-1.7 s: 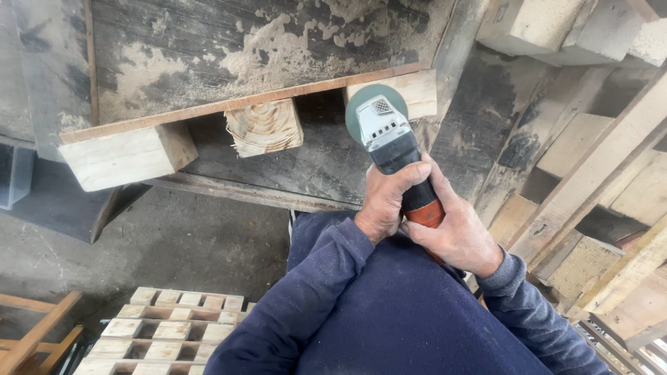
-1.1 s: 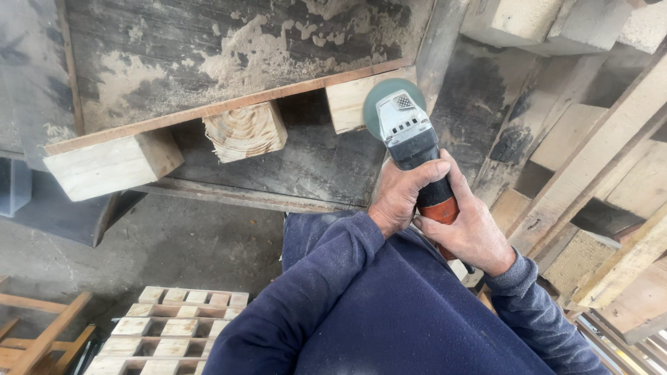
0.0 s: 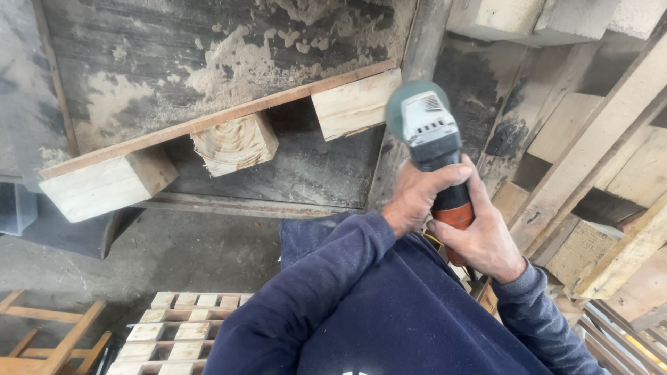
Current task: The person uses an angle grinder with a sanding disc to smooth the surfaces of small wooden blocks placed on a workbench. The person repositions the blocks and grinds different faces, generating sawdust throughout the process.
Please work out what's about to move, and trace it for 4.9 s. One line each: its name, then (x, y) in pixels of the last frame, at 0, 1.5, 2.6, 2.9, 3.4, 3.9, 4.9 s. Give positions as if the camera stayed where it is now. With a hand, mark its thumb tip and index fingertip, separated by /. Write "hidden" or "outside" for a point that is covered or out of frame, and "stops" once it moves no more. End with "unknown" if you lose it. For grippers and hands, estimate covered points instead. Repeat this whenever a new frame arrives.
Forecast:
orange and grey angle grinder: (439, 167) (422, 165) (428, 153) (431, 158) (404, 161) (391, 151) (398, 167)
left hand: (462, 170)/(458, 159) (446, 170)/(441, 157) (454, 156)/(451, 148) (458, 159)/(455, 150) (423, 157)/(422, 145) (413, 162)/(411, 152) (415, 159)/(414, 145)
right hand: (433, 223)/(470, 153) (421, 229)/(454, 157) (421, 214)/(456, 143) (426, 215)/(462, 147) (406, 219)/(432, 141) (398, 222)/(421, 146) (400, 221)/(424, 145)

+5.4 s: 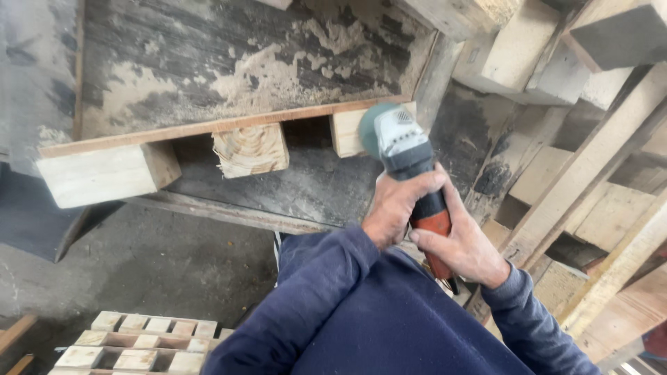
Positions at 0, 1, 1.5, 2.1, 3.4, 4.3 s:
orange and grey angle grinder: (415, 179) (405, 193) (393, 178) (454, 170) (453, 182) (467, 207)
left hand: (436, 182)/(432, 170) (424, 180)/(422, 170) (411, 180)/(408, 171) (475, 168)/(469, 158) (472, 183)/(466, 173) (490, 209)/(484, 201)
right hand: (416, 237)/(443, 168) (403, 240)/(425, 167) (401, 236)/(419, 163) (440, 218)/(481, 156) (438, 230)/(478, 167) (456, 252)/(492, 199)

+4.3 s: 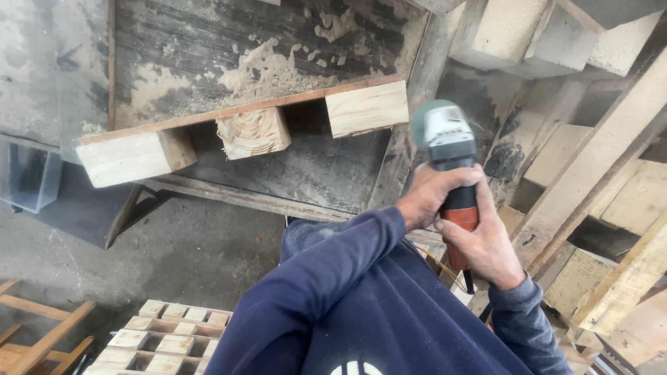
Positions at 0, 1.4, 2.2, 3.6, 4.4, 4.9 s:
orange and grey angle grinder: (453, 177) (329, 223) (408, 203) (314, 288) (303, 269) (298, 237)
wooden slat with three blocks: (250, 126) (231, 121) (68, 134) (209, 91) (230, 115) (199, 129)
left hand: (475, 176)/(473, 170) (245, 152)/(231, 81) (95, 108)/outside (214, 122)/(175, 57) (212, 140)/(195, 81) (242, 228)/(249, 211)
right hand: (443, 224)/(480, 167) (309, 238)/(330, 213) (391, 220)/(396, 193) (287, 299)/(311, 273) (279, 282)/(305, 256) (274, 256)/(309, 222)

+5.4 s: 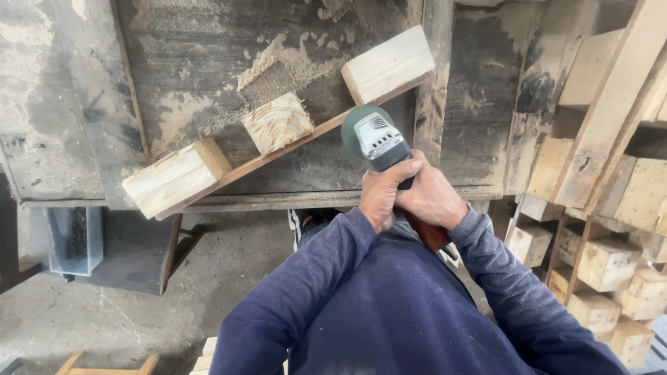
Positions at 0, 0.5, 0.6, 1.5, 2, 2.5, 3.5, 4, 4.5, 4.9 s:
orange and grey angle grinder: (399, 172) (434, 157) (444, 155) (431, 174) (291, 212) (220, 230) (286, 197) (318, 189) (368, 169) (391, 156)
left hand: (414, 164)/(411, 157) (453, 149)/(448, 142) (464, 146)/(460, 141) (451, 168)/(443, 156) (298, 205)/(303, 190) (218, 225)/(230, 206) (290, 188)/(296, 177) (324, 179)/(327, 170) (377, 158)/(375, 152) (402, 144)/(398, 139)
right hand: (387, 191)/(403, 158) (427, 177)/(439, 144) (438, 174)/(450, 142) (426, 195)/(434, 156) (295, 240)/(297, 189) (228, 257)/(226, 214) (289, 227)/(286, 179) (322, 216)/(320, 171) (371, 197)/(368, 152) (394, 180)/(391, 142)

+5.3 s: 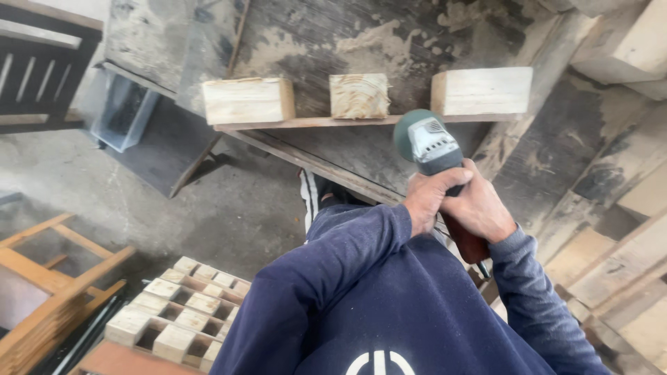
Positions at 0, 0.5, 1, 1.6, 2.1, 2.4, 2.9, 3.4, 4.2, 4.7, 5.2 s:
orange and grey angle grinder: (444, 179) (417, 237) (388, 274) (413, 305) (406, 325) (374, 312) (366, 296) (368, 278) stops
wooden slat with three blocks: (360, 101) (360, 101) (369, 63) (375, 79) (362, 83) (384, 79) (396, 134) (401, 141) (421, 152) (427, 160) (429, 168)
left hand: (465, 174)/(463, 168) (321, 124)/(324, 99) (366, 85)/(370, 30) (360, 105)/(378, 33) (325, 99)/(396, 53) (365, 177)/(446, 133) (361, 218)/(428, 196) (435, 196)/(406, 183) (448, 205)/(416, 195) (449, 206)/(417, 200) (449, 210)/(417, 201)
right hand: (433, 197)/(452, 165) (403, 239)/(420, 223) (376, 273)/(388, 261) (401, 305)/(411, 292) (399, 328)/(399, 309) (369, 315)/(378, 300) (363, 303)/(367, 282) (370, 286)/(365, 267) (369, 278)/(362, 260) (370, 283)/(362, 263) (368, 283)/(359, 264)

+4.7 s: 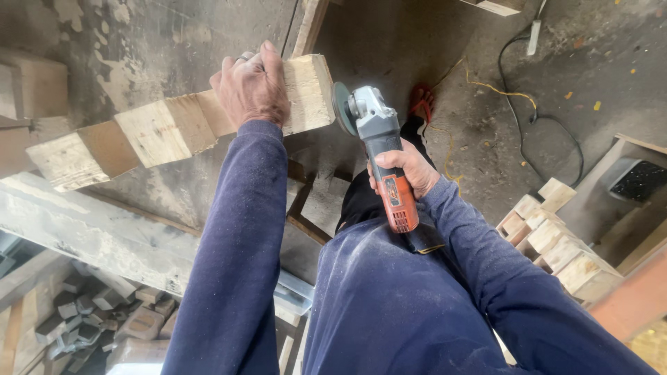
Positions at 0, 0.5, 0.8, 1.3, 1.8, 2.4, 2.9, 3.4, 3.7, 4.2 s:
orange and grey angle grinder: (384, 154) (386, 157) (387, 159) (393, 164) (388, 129) (387, 131) (385, 117) (387, 128) (392, 138) (390, 155)
wooden slat with three blocks: (172, 128) (182, 121) (186, 118) (187, 112) (187, 116) (181, 117) (177, 113) (182, 120) (183, 114) (182, 111)
right hand: (381, 158)/(372, 152) (384, 160)/(377, 154) (385, 161)/(377, 153) (389, 169)/(380, 159) (386, 136)/(378, 125) (384, 134)/(376, 125) (380, 124)/(373, 114) (384, 133)/(378, 120) (387, 143)/(380, 129) (387, 166)/(376, 146)

